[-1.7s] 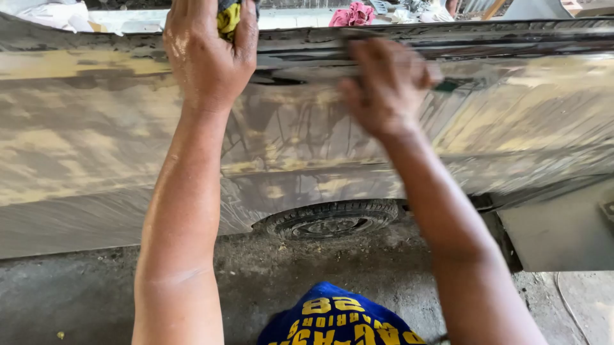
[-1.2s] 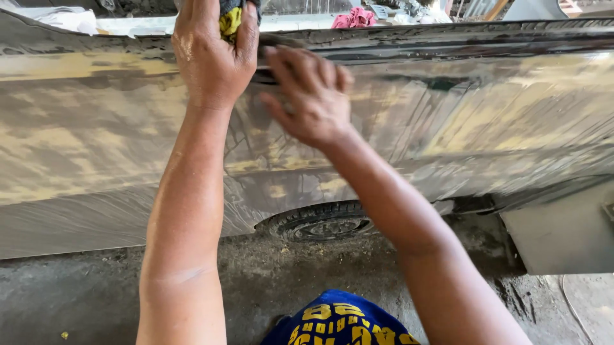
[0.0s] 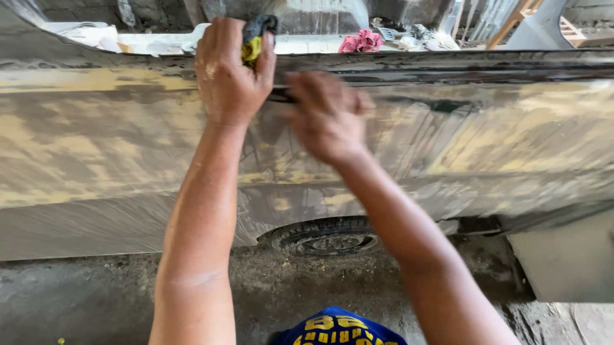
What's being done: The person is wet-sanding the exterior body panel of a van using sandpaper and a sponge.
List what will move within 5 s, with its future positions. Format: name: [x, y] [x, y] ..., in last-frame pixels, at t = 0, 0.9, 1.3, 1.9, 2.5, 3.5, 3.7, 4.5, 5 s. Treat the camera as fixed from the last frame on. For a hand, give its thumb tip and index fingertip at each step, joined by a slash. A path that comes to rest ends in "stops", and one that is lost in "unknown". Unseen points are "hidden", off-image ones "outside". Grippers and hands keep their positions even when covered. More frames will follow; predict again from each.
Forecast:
yellow and gray sponge cloth: [256, 39] [248, 45] [184, 51] [185, 62] [178, 62] [181, 61] [179, 61] [197, 62] [297, 57]
folded dark sandpaper: [299, 80] [318, 78] [374, 73] [323, 105] [312, 92] [378, 89] [302, 86] [276, 98] [322, 90]
left hand: [268, 31]/[247, 33] [261, 37]/[241, 40] [191, 47]/[171, 27] [191, 55]/[173, 29] [182, 53]/[167, 34] [188, 50]/[171, 29] [186, 51]/[169, 30] [208, 51]/[196, 40] [300, 52]/[296, 35]
right hand: [292, 105]/[291, 77] [313, 95]/[307, 80] [368, 87]/[372, 77] [317, 114]/[316, 105] [313, 92]/[309, 88] [380, 90]/[378, 89] [302, 85]/[294, 94] [277, 97]/[284, 99] [329, 97]/[328, 98]

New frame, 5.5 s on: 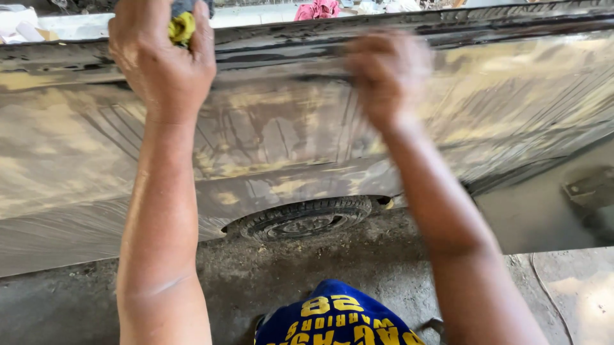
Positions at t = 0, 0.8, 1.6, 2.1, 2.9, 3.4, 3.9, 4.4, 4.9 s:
yellow and gray sponge cloth: [183, 21] [190, 24] [81, 41] [16, 52] [16, 53] [264, 97] [409, 232] [480, 298] outside
folded dark sandpaper: [353, 53] [249, 58] [177, 75] [101, 81] [247, 72] [309, 80] [400, 249] [474, 343] outside
right hand: [351, 53]/[351, 64] [261, 63]/[260, 60] [187, 78]/[179, 63] [117, 86]/[115, 73] [256, 68]/[241, 63] [318, 89]/[311, 82] [410, 253]/[404, 249] outside/[480, 343] outside

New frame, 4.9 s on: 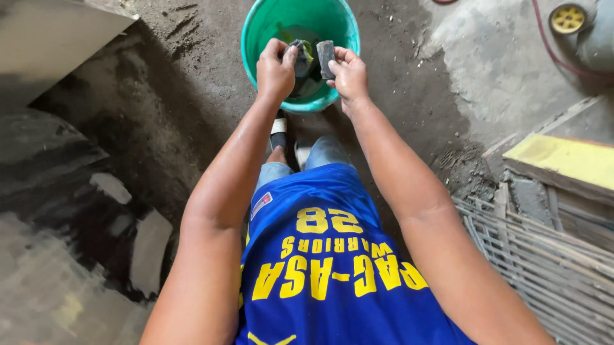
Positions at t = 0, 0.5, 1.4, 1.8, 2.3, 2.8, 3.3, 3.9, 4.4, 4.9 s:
yellow and gray sponge cloth: [301, 58] [285, 56] [293, 49] [297, 48] [305, 56] [303, 50] [311, 56] [320, 57] [308, 79] [324, 41]
folded dark sandpaper: [326, 58] [314, 76] hidden hidden hidden hidden hidden [332, 62] [331, 69] [343, 55]
left hand: [294, 45]/[286, 50] [283, 53]/[280, 56] [290, 63]/[289, 60] [294, 70]/[293, 68] [303, 74]/[301, 72] [302, 70]/[300, 68] [312, 74]/[309, 73] [321, 56]/[310, 50] [306, 80]/[301, 70] [339, 41]/[317, 33]
right hand: [330, 59]/[329, 47] [316, 82]/[316, 72] [321, 74]/[319, 69] [324, 63]/[327, 50] [306, 84]/[300, 73] [324, 53]/[322, 40] [313, 67]/[323, 54] [331, 63]/[330, 55] [329, 72]/[335, 62] [337, 52]/[336, 47]

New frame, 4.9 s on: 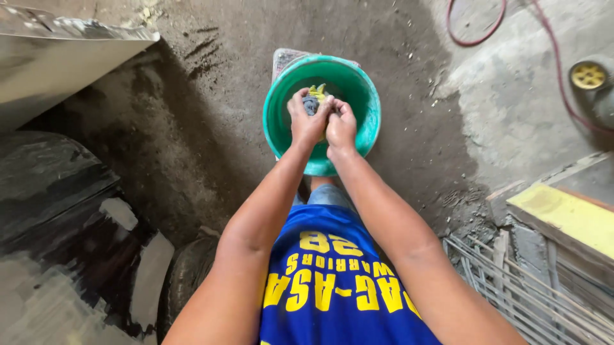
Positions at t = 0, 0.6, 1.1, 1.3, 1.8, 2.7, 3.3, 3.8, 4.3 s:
yellow and gray sponge cloth: [314, 101] [287, 121] [251, 187] [179, 253] outside outside outside outside outside
folded dark sandpaper: [337, 108] [316, 124] [276, 178] [217, 258] outside outside outside outside outside
left hand: [329, 101]/[307, 92] [304, 110]/[298, 116] [256, 182]/[242, 176] [182, 253]/[166, 246] outside outside outside outside outside
right hand: [330, 106]/[329, 100] [320, 129]/[323, 119] [265, 182]/[268, 170] [205, 232]/[208, 217] outside outside outside outside outside

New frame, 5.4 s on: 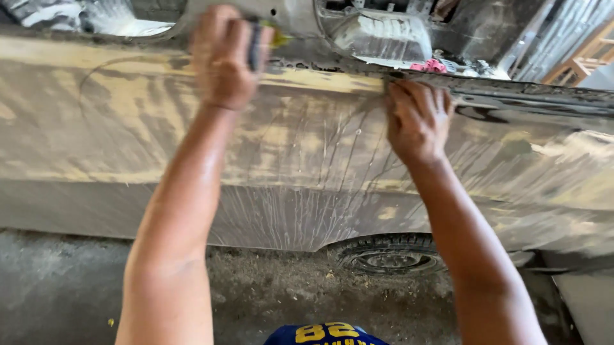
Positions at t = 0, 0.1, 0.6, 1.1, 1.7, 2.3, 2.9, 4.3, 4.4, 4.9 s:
yellow and gray sponge cloth: [259, 43] [244, 42] [240, 38] [240, 40] [239, 44] [242, 51] [237, 50] [237, 52] [238, 53] [231, 49]
folded dark sandpaper: [393, 84] [396, 89] [397, 91] [327, 89] [326, 84] [361, 92] [315, 86] [408, 94] [345, 91] [408, 98]
left hand: [276, 34]/[266, 36] [256, 27]/[238, 32] [244, 26]/[229, 17] [247, 34]/[230, 14] [245, 39]/[231, 15] [250, 48]/[234, 25] [245, 45]/[227, 24] [243, 47]/[225, 27] [244, 48]/[226, 29] [237, 46]/[220, 24]
right hand: [381, 98]/[384, 90] [381, 102]/[381, 94] [386, 105]/[379, 89] [331, 113]/[322, 98] [312, 111]/[324, 86] [355, 114]/[355, 93] [314, 108]/[312, 102] [387, 104]/[382, 106] [335, 104]/[332, 98] [386, 108]/[383, 103]

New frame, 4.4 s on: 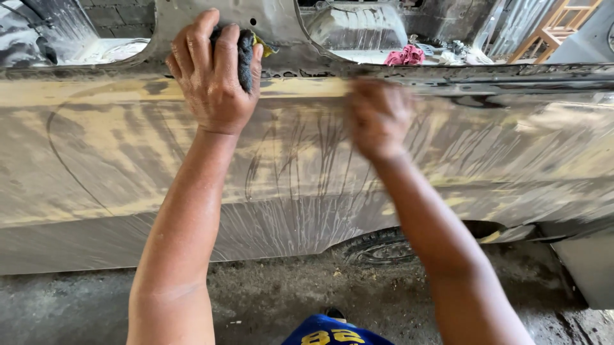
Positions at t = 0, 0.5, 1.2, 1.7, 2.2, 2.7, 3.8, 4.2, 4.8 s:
yellow and gray sponge cloth: [248, 54] [242, 51] [245, 53] [242, 54] [235, 55] [490, 108] [331, 66] [252, 72] [259, 81]
folded dark sandpaper: [363, 81] [428, 82] [344, 96] [411, 98] [450, 94] [508, 92] [506, 95] [385, 107] [334, 106]
left hand: [256, 48]/[234, 29] [248, 46]/[227, 24] [251, 48]/[229, 27] [247, 48]/[225, 29] [243, 47]/[226, 29] [480, 92]/[472, 92] [340, 52]/[328, 58] [258, 57]/[247, 62] [262, 63]/[250, 68]
right hand: [353, 96]/[350, 91] [406, 94]/[402, 90] [316, 104]/[343, 85] [367, 107]/[398, 82] [411, 99]/[430, 83] [496, 97]/[496, 84] [489, 107]/[498, 81] [377, 126]/[385, 86] [328, 133]/[333, 92]

